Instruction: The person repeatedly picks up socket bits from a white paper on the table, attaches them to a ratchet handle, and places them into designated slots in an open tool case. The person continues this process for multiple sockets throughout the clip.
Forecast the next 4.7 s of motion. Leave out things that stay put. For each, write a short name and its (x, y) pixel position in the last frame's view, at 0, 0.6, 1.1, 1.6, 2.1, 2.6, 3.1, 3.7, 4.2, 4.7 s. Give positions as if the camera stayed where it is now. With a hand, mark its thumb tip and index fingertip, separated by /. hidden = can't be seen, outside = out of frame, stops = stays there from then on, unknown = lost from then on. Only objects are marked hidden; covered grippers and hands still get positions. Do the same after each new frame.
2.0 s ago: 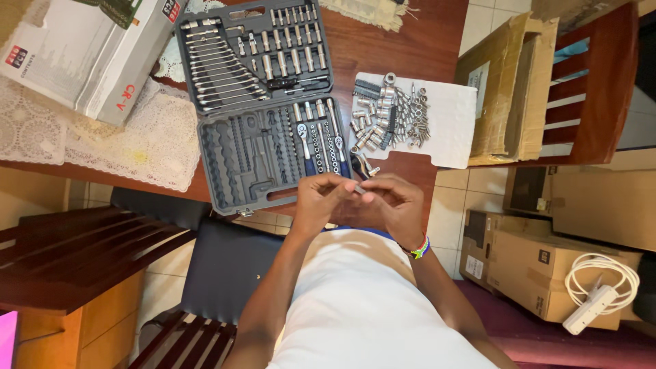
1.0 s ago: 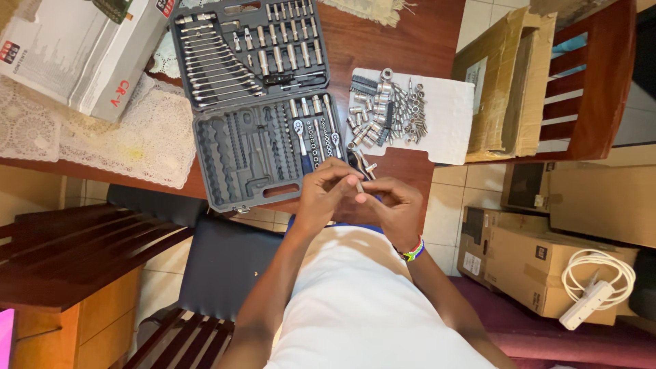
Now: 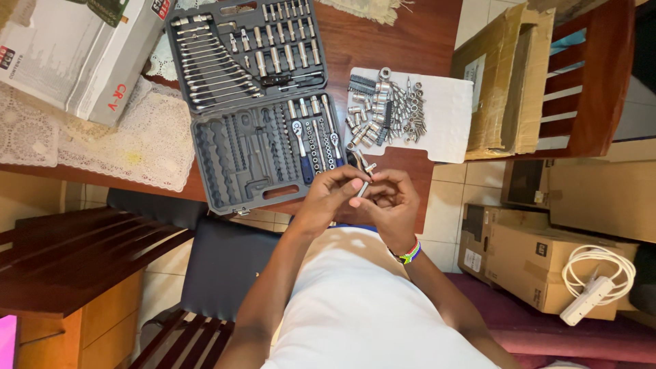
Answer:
small steel bit: (362, 190) (363, 184) (367, 184) (373, 175) (378, 167) (370, 141) (375, 132) (355, 136) (278, 177) hidden
small steel bit: hidden hidden hidden hidden hidden hidden hidden (424, 120) (376, 160) (355, 147)
left hand: (359, 182)/(366, 183) (358, 179)/(363, 179) (362, 180)/(371, 177) (370, 170)/(375, 167) (372, 166)/(374, 159) (371, 143)/(372, 140) (376, 135)/(376, 132) (357, 138)/(358, 135) (287, 174)/(283, 176) (287, 150)/(286, 149)
right hand: (355, 200)/(375, 178) (354, 196)/(373, 175) (359, 196)/(386, 172) (365, 188)/(386, 167) (379, 175)/(390, 154) (414, 146)/(418, 133) (430, 123)/(432, 123) (428, 113)/(428, 107) (378, 160)/(379, 158) (356, 152)/(354, 148)

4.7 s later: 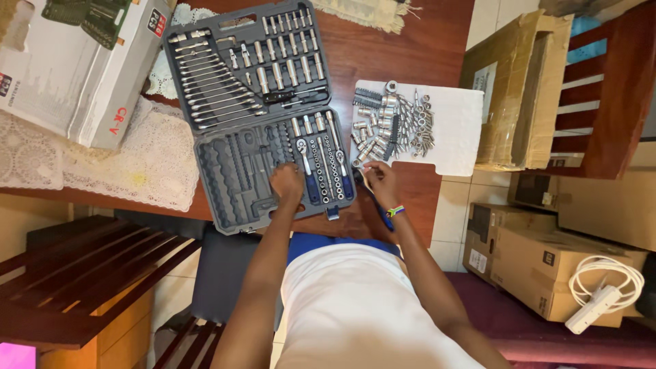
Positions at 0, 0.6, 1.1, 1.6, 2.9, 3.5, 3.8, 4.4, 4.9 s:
small steel bit: (366, 168) (363, 177) (380, 186) (379, 199) (325, 238) (363, 222) (402, 223) (409, 192) (390, 185)
left hand: (296, 169)/(295, 168) (298, 171)/(295, 170) (294, 171)/(293, 170) (328, 173)/(328, 172) (323, 228)/(332, 234) (361, 212)/(375, 218) (395, 211)/(402, 214) (406, 195)/(408, 192) (391, 187)/(392, 185)
right hand: (367, 173)/(365, 169) (362, 181)/(360, 177) (380, 192)/(376, 186) (382, 205)/(379, 199) (326, 251)/(335, 230) (361, 236)/(369, 215) (397, 234)/(402, 215) (443, 172)/(439, 167) (449, 130)/(446, 129)

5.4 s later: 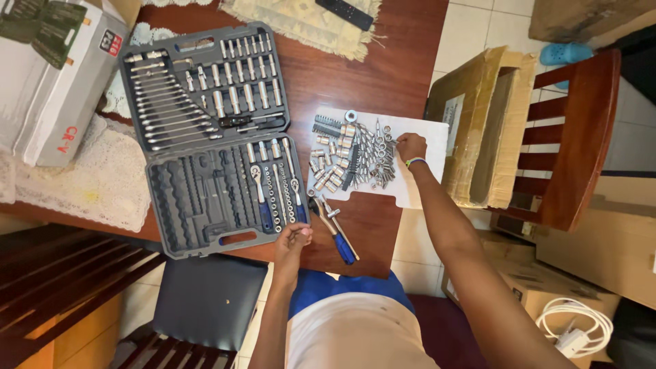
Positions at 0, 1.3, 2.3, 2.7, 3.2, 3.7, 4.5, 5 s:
small steel bit: (306, 230) (235, 203) hidden hidden hidden hidden hidden hidden
small steel bit: (395, 142) (343, 217) (352, 223) (298, 251) (301, 286) (308, 312) (311, 317) (307, 310)
left hand: (306, 231)/(308, 227) (240, 200)/(235, 197) (238, 188)/(238, 190) (265, 229)/(272, 224) (293, 281)/(301, 281) (297, 302)/(300, 307) (314, 304)/(313, 312) (311, 294)/(313, 305)
right hand: (400, 142)/(398, 139) (343, 218)/(345, 203) (353, 228)/(352, 220) (304, 251)/(302, 234) (305, 298)/(306, 290) (311, 319)/(317, 312) (306, 326)/(323, 315) (302, 322)/(318, 315)

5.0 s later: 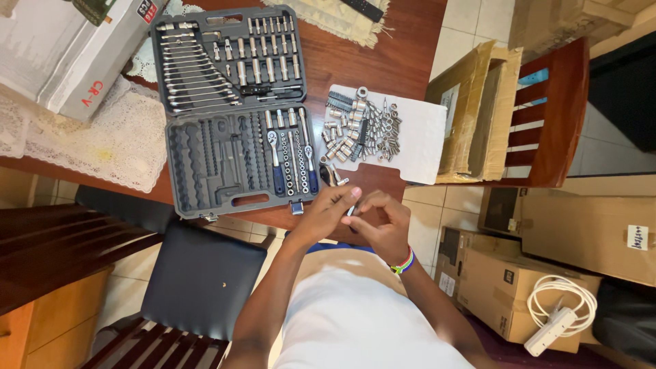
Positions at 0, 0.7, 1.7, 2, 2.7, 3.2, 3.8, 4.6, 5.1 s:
small steel bit: (351, 210) (360, 180) hidden hidden (317, 186) hidden hidden hidden hidden
small steel bit: hidden hidden hidden (396, 140) (404, 154) (346, 183) (304, 200) (322, 170) (323, 186)
left hand: (357, 192)/(354, 212) (361, 172)/(353, 182) (355, 181)/(347, 171) (358, 186)/(351, 174) (321, 184)/(318, 182) (263, 154)/(255, 151) (260, 148)/(257, 151) (287, 151)/(290, 151) (317, 182)/(321, 185)
right hand: (346, 221)/(362, 212) (360, 187)/(366, 179) (402, 137)/(404, 139) (397, 137)/(401, 137) (400, 153)/(403, 150) (349, 187)/(347, 183) (305, 202)/(303, 198) (323, 177)/(323, 167) (331, 187)/(330, 181)

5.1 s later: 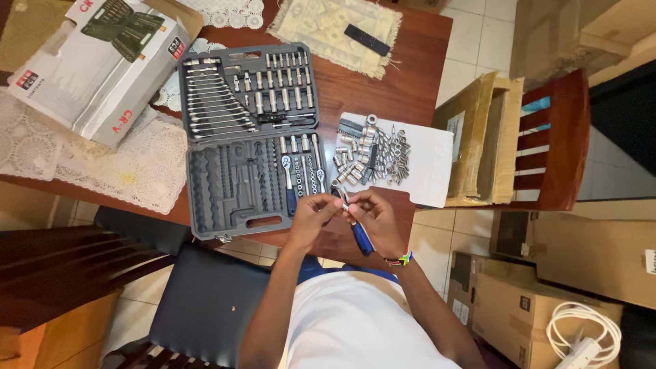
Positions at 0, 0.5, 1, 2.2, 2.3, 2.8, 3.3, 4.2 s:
small steel bit: (344, 206) (370, 214) (383, 210) (401, 181) (391, 180) (365, 177) (352, 186) (271, 165)
small steel bit: hidden hidden hidden hidden hidden (417, 138) (412, 139) (342, 206)
left hand: (339, 202)/(342, 206) (368, 206)/(373, 216) (383, 199)/(388, 210) (397, 185)/(396, 180) (390, 183)/(390, 178) (364, 178)/(364, 175) (351, 188)/(352, 184) (272, 167)/(269, 167)
right hand: (353, 207)/(351, 202) (368, 226)/(372, 203) (379, 220)/(386, 199) (401, 191)/(398, 185) (403, 177)/(400, 174) (416, 138)/(417, 138) (416, 139)/(412, 133) (344, 209)/(340, 206)

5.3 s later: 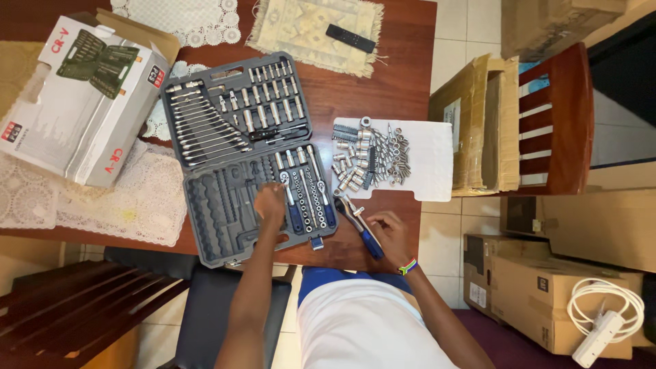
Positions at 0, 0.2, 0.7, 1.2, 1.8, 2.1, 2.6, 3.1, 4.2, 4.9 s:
small steel bit: (370, 220) (376, 216) (446, 226) (514, 318) (471, 269) (462, 257) (485, 270) (488, 269) (432, 206) (414, 187)
left hand: (280, 185)/(281, 187) (318, 195)/(319, 193) (445, 226)/(445, 223) (516, 314)/(509, 320) (478, 261)/(476, 272) (460, 248)/(463, 261) (481, 271)/(481, 265) (487, 264)/(491, 266) (428, 244)/(417, 228) (376, 251)/(372, 244)
right hand: (373, 222)/(370, 219) (379, 220)/(376, 214) (450, 230)/(448, 228) (498, 322)/(524, 320) (458, 281)/(477, 260) (455, 270)/(467, 245) (488, 279)/(492, 262) (495, 279)/(495, 262) (433, 205)/(429, 201) (413, 190)/(416, 185)

